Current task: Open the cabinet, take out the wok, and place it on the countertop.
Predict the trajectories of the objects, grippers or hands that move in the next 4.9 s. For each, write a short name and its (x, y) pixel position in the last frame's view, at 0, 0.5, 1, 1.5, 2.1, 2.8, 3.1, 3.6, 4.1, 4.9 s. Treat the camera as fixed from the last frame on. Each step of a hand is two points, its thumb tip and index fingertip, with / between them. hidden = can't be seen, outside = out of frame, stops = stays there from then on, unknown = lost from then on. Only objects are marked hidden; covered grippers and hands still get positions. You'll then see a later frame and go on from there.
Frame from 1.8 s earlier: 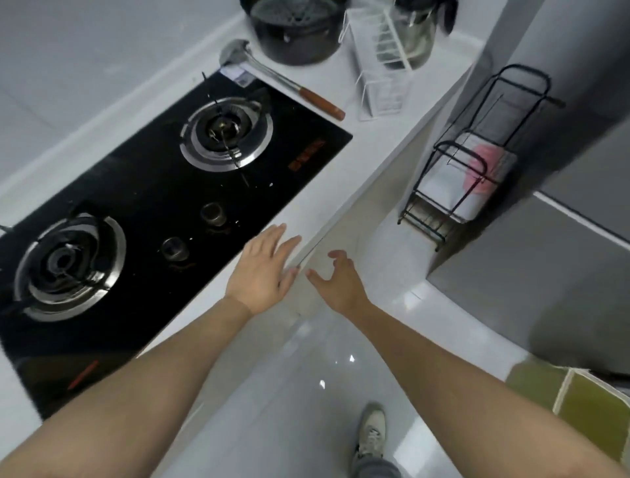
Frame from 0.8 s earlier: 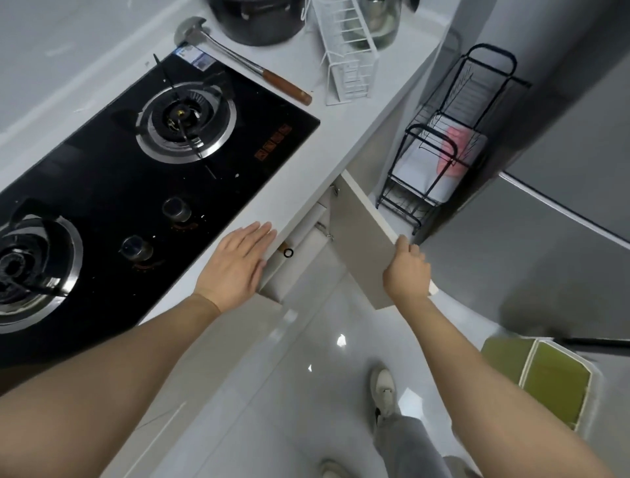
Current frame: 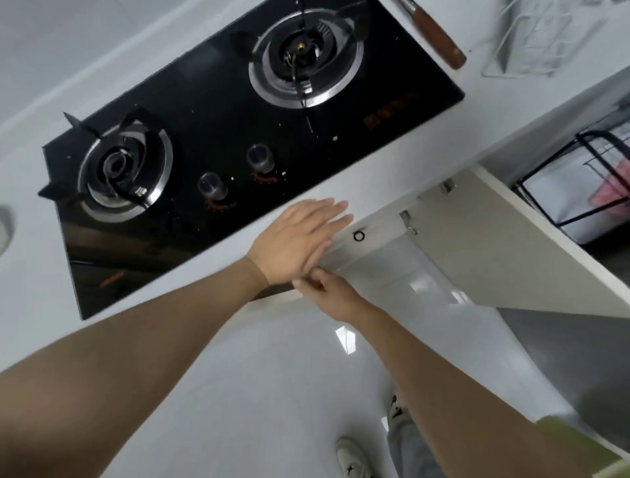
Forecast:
beige cabinet door: (271, 298) (271, 363) (262, 369) (208, 364) stops
black wok with wooden handle: (358, 235) (358, 235) (358, 235) (358, 235) (363, 242) (363, 226) (367, 231) (369, 241) (382, 374) hidden
large glass lid with wooden knob: hidden hidden hidden hidden hidden (365, 225) (371, 229) (372, 240) (385, 389) hidden
left hand: (329, 239)/(345, 213) (292, 281)/(306, 239) (293, 280)/(308, 237) (376, 218)/(378, 191) (379, 211)/(386, 181) (374, 300)/(381, 287) (386, 249)/(384, 263) (398, 272)/(398, 276) (419, 411)/(417, 425) unknown
right hand: (295, 284)/(306, 291) (268, 426)/(297, 406) (240, 406)/(238, 409) (365, 249)/(371, 265) (358, 248)/(351, 256) (373, 275)/(373, 280) (380, 295)/(383, 300) (388, 318)/(389, 320) outside unknown

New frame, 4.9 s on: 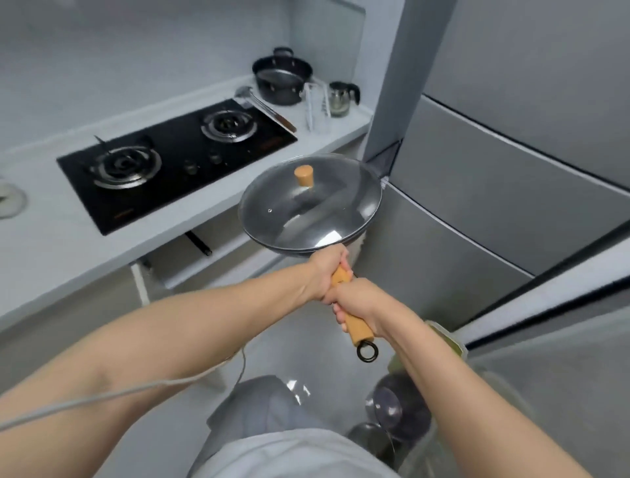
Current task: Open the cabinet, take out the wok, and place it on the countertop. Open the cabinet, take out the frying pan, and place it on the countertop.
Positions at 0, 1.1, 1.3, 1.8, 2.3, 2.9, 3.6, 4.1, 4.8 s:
black wok with wooden handle: (311, 212) outside outside outside outside outside stops
large glass lid with wooden knob: (310, 200) outside outside outside outside outside stops
small black frying pan with dark handle: (198, 242) (198, 242) (198, 242) (198, 242) (198, 242) (198, 242) (198, 242) (205, 251) (210, 257)
left hand: (346, 263)/(340, 261) outside outside outside outside (11, 233)/(11, 223) (183, 220)/(181, 208) (183, 222)/(179, 209) (180, 227)/(191, 212)
right hand: (329, 303)/(331, 297) outside outside outside outside (37, 262)/(43, 275) (216, 247)/(216, 246) (205, 254)/(201, 256) (201, 256)/(206, 259)

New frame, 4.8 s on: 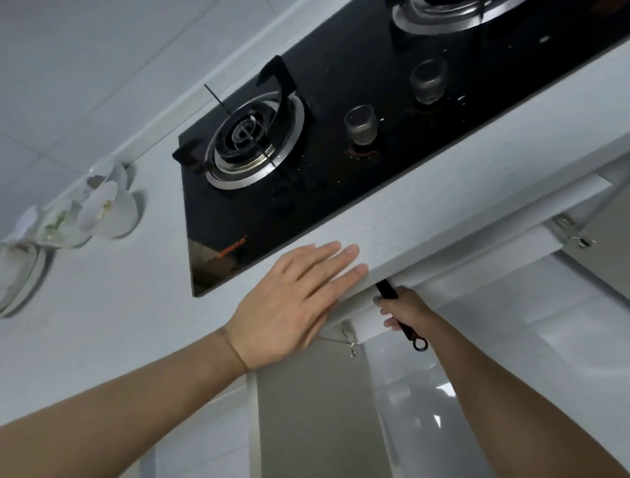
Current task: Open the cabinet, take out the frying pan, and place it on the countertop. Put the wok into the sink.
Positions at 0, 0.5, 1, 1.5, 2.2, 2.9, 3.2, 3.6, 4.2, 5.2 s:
beige cabinet door: (605, 246) (605, 246) (605, 246) (605, 246) (605, 246) (605, 246) (605, 246) (605, 246) (605, 246) outside
beige cabinet door: (317, 414) (317, 414) (317, 414) (317, 414) (317, 414) (317, 414) (321, 447) outside (351, 350) (523, 313)
small black frying pan with dark handle: (389, 293) (386, 286) outside hidden outside (5, 352) (13, 342) stops
small glass lid with dark knob: hidden (383, 280) outside (11, 456) (1, 350) (13, 341) (14, 335) stops
left hand: (331, 295)/(356, 260) (330, 291)/(353, 258) outside/(484, 468) unknown
right hand: (374, 298)/(382, 302) (400, 362)/(413, 371) outside unknown

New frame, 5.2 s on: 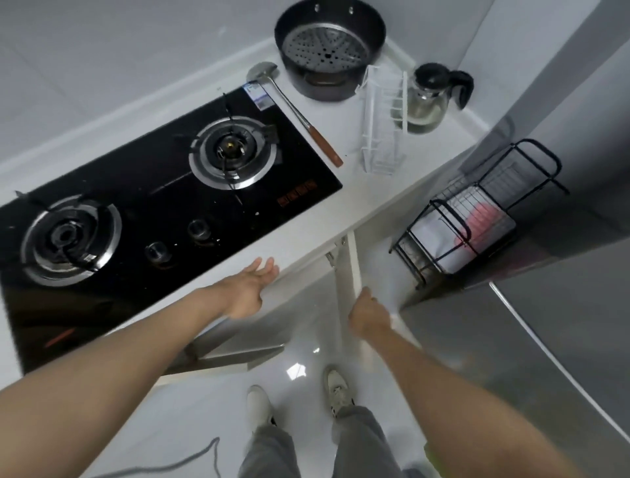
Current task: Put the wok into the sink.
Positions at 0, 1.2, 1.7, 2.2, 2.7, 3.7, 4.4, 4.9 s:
left hand: (246, 294)/(277, 264) outside outside outside outside unknown
right hand: (361, 309)/(366, 296) outside outside outside outside unknown

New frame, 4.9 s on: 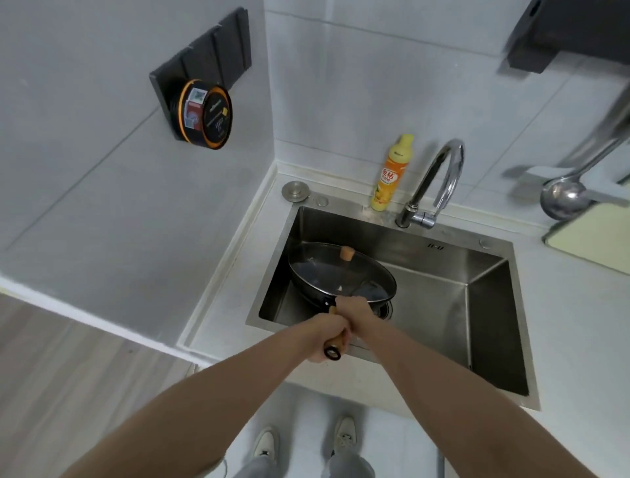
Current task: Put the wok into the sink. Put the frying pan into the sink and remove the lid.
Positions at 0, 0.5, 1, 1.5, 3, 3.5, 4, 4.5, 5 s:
black wok with wooden handle: (340, 281) (332, 291) (336, 287) stops
small black frying pan with dark handle: outside outside outside outside outside (502, 350) (466, 317) (438, 308) (438, 307)
small glass lid with dark knob: outside outside outside outside outside (499, 339) (430, 271) (432, 265) (440, 277)
left hand: (348, 340)/(350, 332) (318, 357)/(316, 359) outside unknown
right hand: (336, 300)/(333, 307) (340, 322)/(334, 330) outside unknown

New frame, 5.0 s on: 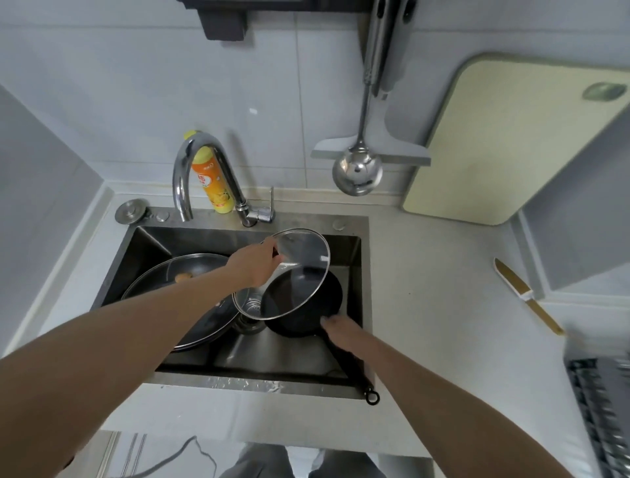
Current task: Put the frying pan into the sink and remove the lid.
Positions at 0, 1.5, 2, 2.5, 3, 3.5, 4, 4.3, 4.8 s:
large glass lid with wooden knob: (183, 289) (183, 289) (183, 289) (182, 299) (181, 286) (352, 291) (503, 373) (498, 389) (495, 384)
small glass lid with dark knob: (282, 274) (427, 255) stops
left hand: (279, 253)/(270, 249) (405, 289)/(419, 270) (178, 281)/(182, 282) (110, 320)/(118, 318) (139, 302)/(129, 304) (307, 285)/(284, 284) (474, 395)/(407, 336) (464, 403)/(447, 390) (446, 386)/(439, 387)
right hand: (322, 317)/(326, 328) (447, 279)/(460, 283) (239, 254)/(247, 248) (172, 287)/(176, 275) (168, 261)/(175, 254) (350, 257)/(365, 264) (518, 343)/(530, 354) (509, 364)/(520, 368) (491, 367)/(502, 365)

